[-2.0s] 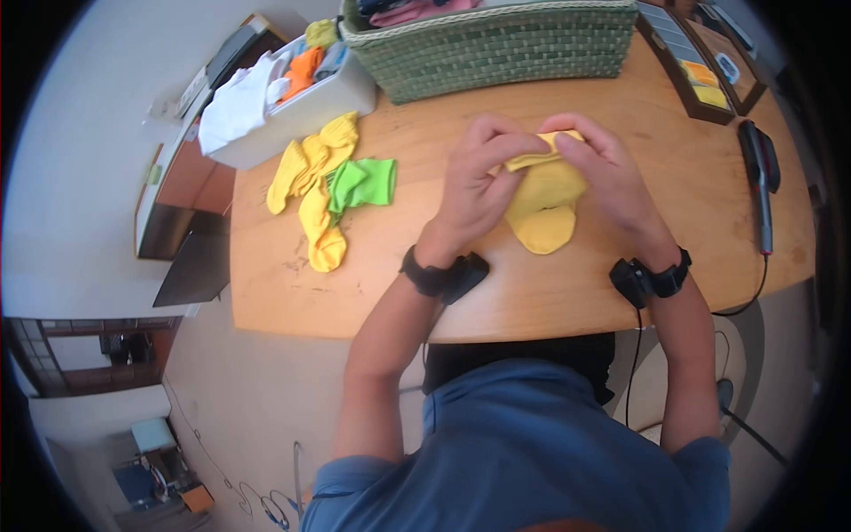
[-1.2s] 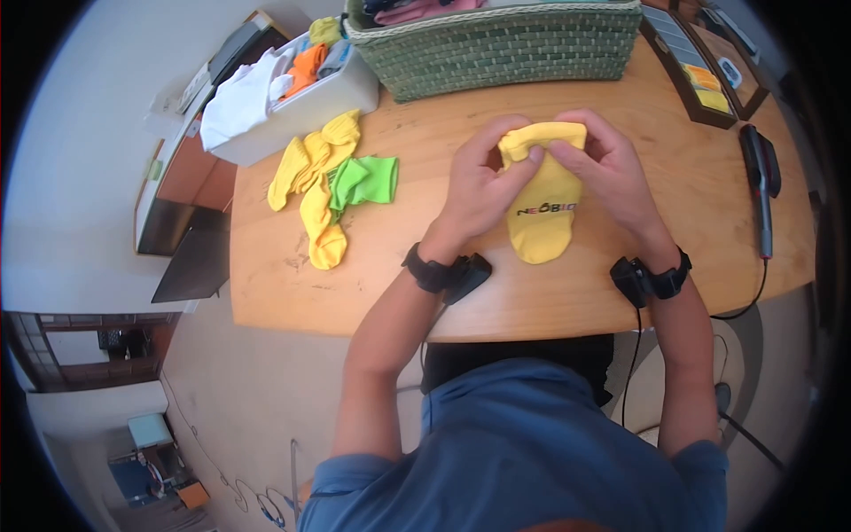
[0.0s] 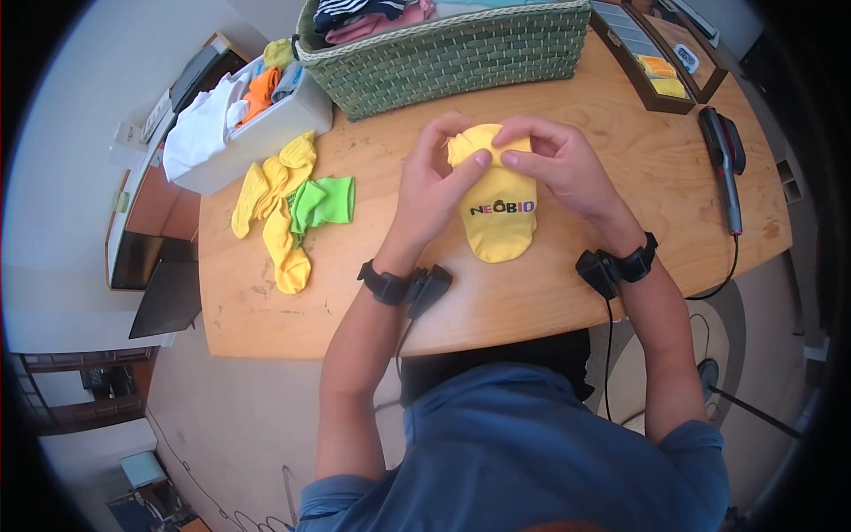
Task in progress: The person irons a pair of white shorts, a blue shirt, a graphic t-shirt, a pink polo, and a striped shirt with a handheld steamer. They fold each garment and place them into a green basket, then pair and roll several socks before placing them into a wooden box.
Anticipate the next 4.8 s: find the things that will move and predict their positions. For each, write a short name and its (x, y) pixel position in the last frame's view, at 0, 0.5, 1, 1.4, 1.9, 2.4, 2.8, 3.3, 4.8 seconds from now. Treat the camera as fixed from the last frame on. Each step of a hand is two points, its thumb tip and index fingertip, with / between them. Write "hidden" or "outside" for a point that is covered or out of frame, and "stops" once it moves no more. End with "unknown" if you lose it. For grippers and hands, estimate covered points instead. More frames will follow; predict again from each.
pair of yellow logo socks: (496, 190) (500, 189) (501, 181) (493, 178) (487, 159) (487, 157) (505, 173) (638, 39) (642, 48)
left hand: (485, 154)/(478, 126) (485, 156)/(478, 127) (491, 161)/(486, 128) (483, 153)/(479, 126) (481, 159)/(474, 125) (481, 163)/(473, 130) (504, 182)/(500, 139) (521, 191)/(522, 161) (445, 196)/(448, 178)
right hand: (506, 158)/(491, 140) (506, 149)/(493, 123) (505, 147)/(498, 133) (502, 153)/(492, 120) (508, 143)/(488, 135) (502, 159)/(494, 136) (522, 190)/(504, 154) (650, 39)/(634, 23) (506, 158)/(498, 158)

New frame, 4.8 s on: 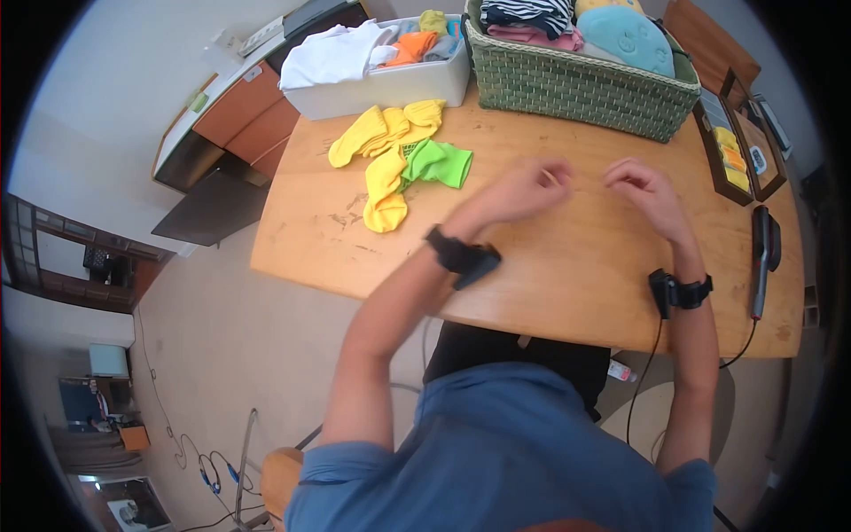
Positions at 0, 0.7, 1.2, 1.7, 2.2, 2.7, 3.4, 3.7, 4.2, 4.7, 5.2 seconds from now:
green grip sock: (424, 161) (558, 166) (567, 139) (563, 150) (559, 154) (557, 135) (594, 153) (596, 151) (606, 191) (608, 205) (607, 204)
green grip sock: (449, 165) (559, 221) (587, 219) (582, 213) (581, 220) (608, 154) (605, 215) stops
yellow logo sock: (384, 190) (479, 190) (545, 192) stops
left hand: (563, 194)/(566, 182) (561, 164)/(558, 153) (570, 136)/(564, 126) (563, 131)/(556, 123) (555, 133)/(549, 114) (557, 133)/(546, 106) (591, 163)/(589, 142) (582, 157)/(586, 143) (592, 178)/(588, 167) (600, 188)/(597, 168) (595, 184)/(601, 166)
right hand: (615, 183)/(609, 181) (583, 202)/(579, 177) (605, 195)/(598, 172) (615, 203)/(616, 198) (594, 195)/(587, 177) (617, 193)/(617, 159) (625, 184)/(624, 166) (620, 180)/(615, 169) (609, 190)/(618, 159) (613, 189)/(615, 161) (625, 182)/(621, 158)

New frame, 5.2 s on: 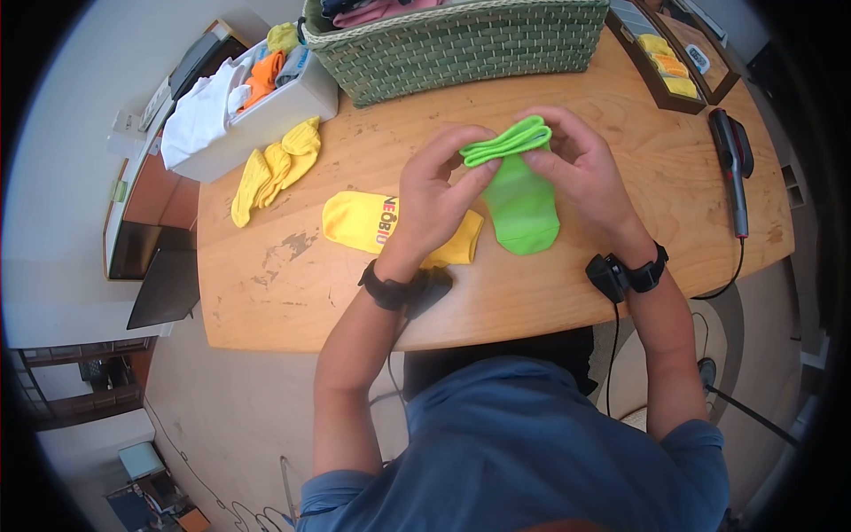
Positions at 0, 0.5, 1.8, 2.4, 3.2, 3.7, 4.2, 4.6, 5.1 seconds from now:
green grip sock: (517, 182) (516, 196) (514, 200) (510, 194) (507, 185) (497, 169) (500, 157) (525, 179) (645, 11)
green grip sock: (520, 193) (518, 202) (514, 207) (512, 201) (508, 192) (500, 176) (500, 161) (525, 179) (645, 11)
left hand: (492, 165)/(492, 140) (490, 173)/(497, 156) (498, 171)/(498, 142) (504, 171)/(495, 134) (503, 164)/(494, 132) (500, 165)/(490, 140) (510, 172)/(495, 134) (521, 199)/(515, 143) (509, 185)/(503, 148)
right hand: (528, 151)/(517, 121) (535, 158)/(524, 152) (523, 167)/(511, 137) (521, 171)/(507, 152) (512, 161)/(500, 129) (510, 171)/(500, 140) (513, 169)/(513, 141) (541, 198)/(526, 159) (658, 21)/(644, 5)

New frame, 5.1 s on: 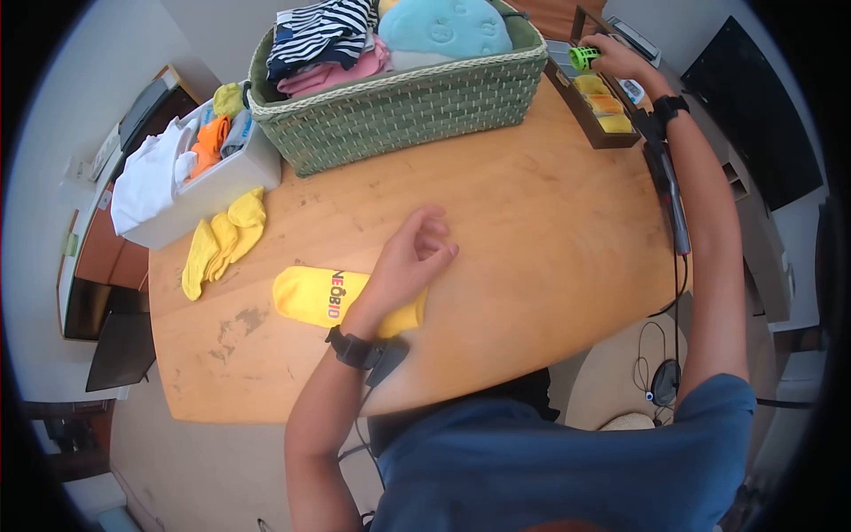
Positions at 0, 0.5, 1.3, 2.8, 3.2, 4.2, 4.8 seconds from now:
green grip sock: (582, 57) (570, 66) (568, 72) (581, 75) stops
green grip sock: (582, 57) (570, 66) (568, 72) (581, 75) stops
yellow logo sock: (343, 298) (343, 298) (343, 298) (408, 253) (408, 252) (448, 267) (450, 265)
yellow logo sock: hidden hidden hidden (289, 243) (393, 204) (443, 264) (467, 268)
left hand: (451, 253)/(444, 216) (452, 249)/(447, 220) (451, 251)/(452, 227) (287, 220)/(286, 202) (320, 170)/(331, 165) (440, 260)/(430, 226) (470, 241)/(460, 214)
right hand: (594, 62)/(581, 47) (586, 69)/(573, 55) (589, 74)/(577, 66) (464, 223)/(449, 216) (473, 200)/(448, 193) (462, 251)/(451, 231) (488, 238)/(475, 227)

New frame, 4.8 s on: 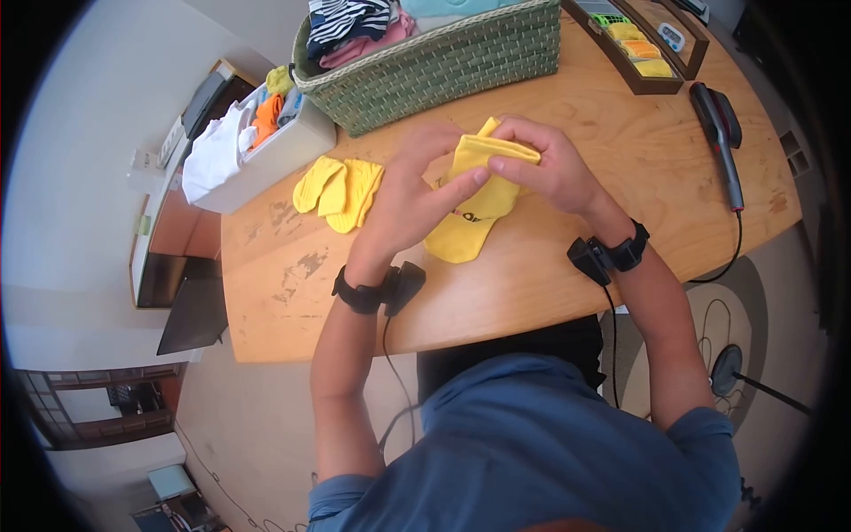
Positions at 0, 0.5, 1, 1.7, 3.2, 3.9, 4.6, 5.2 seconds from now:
yellow logo sock: (476, 199) (479, 194) (483, 197) (505, 176) (473, 198) (470, 199) (468, 195) (465, 187)
yellow logo sock: (479, 194) (484, 193) (492, 200) (517, 184) (468, 197) (465, 199) (464, 195) (462, 187)
left hand: (479, 169)/(470, 147) (475, 165)/(475, 155) (483, 179)/(479, 158) (494, 153)/(483, 121) (455, 178)/(447, 150) (458, 184)/(454, 157) (458, 173)/(454, 145) (461, 177)/(449, 148)
right hand: (494, 164)/(485, 158) (492, 154)/(485, 141) (494, 174)/(483, 150) (520, 142)/(513, 112) (474, 166)/(462, 141) (478, 170)/(468, 162) (481, 171)/(465, 141) (473, 165)/(463, 145)

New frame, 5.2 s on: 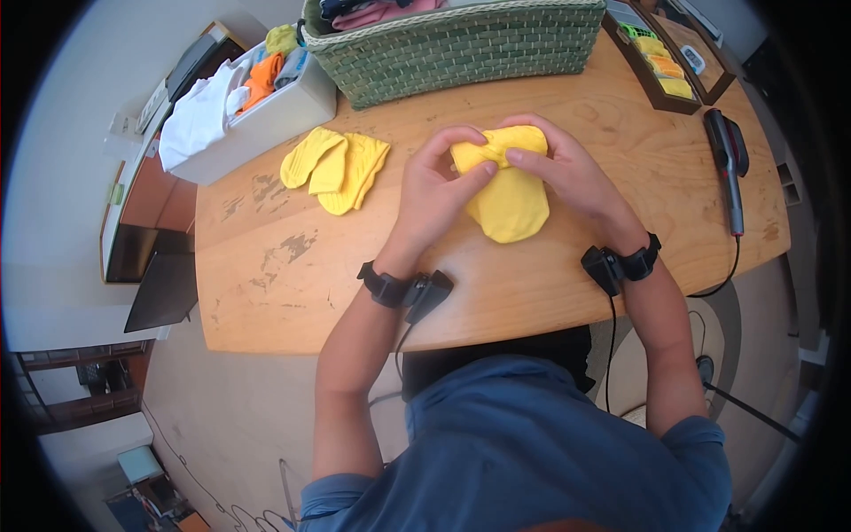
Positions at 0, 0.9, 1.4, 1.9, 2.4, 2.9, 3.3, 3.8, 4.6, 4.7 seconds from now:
yellow logo sock: (504, 180) (504, 154) (618, 81) (620, 1) (621, 16) (622, 14) (631, 17) stops
yellow logo sock: (504, 180) (504, 154) (618, 81) (620, 1) (621, 16) (622, 14) (631, 17) stops
pair of plain yellow socks: (335, 168) (335, 168) (335, 168) (335, 168) (335, 168) (335, 168) (337, 160) (453, 180) (494, 174) (496, 175)
left hand: (494, 167)/(482, 133) (495, 168)/(482, 129) (510, 185)/(503, 151) (508, 177)/(503, 159) (507, 177)/(504, 163) (502, 178)/(504, 162) (350, 169)/(340, 149) (460, 151)/(466, 127) (485, 169)/(481, 142) (487, 173)/(485, 144)
right hand: (509, 156)/(497, 132) (515, 173)/(510, 144) (639, 97)/(614, 64) (627, 6)/outside (630, 16)/(624, 8) (636, 14)/(629, 8) (535, 188)/(527, 182) (475, 191)/(468, 129) (504, 140)/(484, 151) (506, 139)/(484, 149)

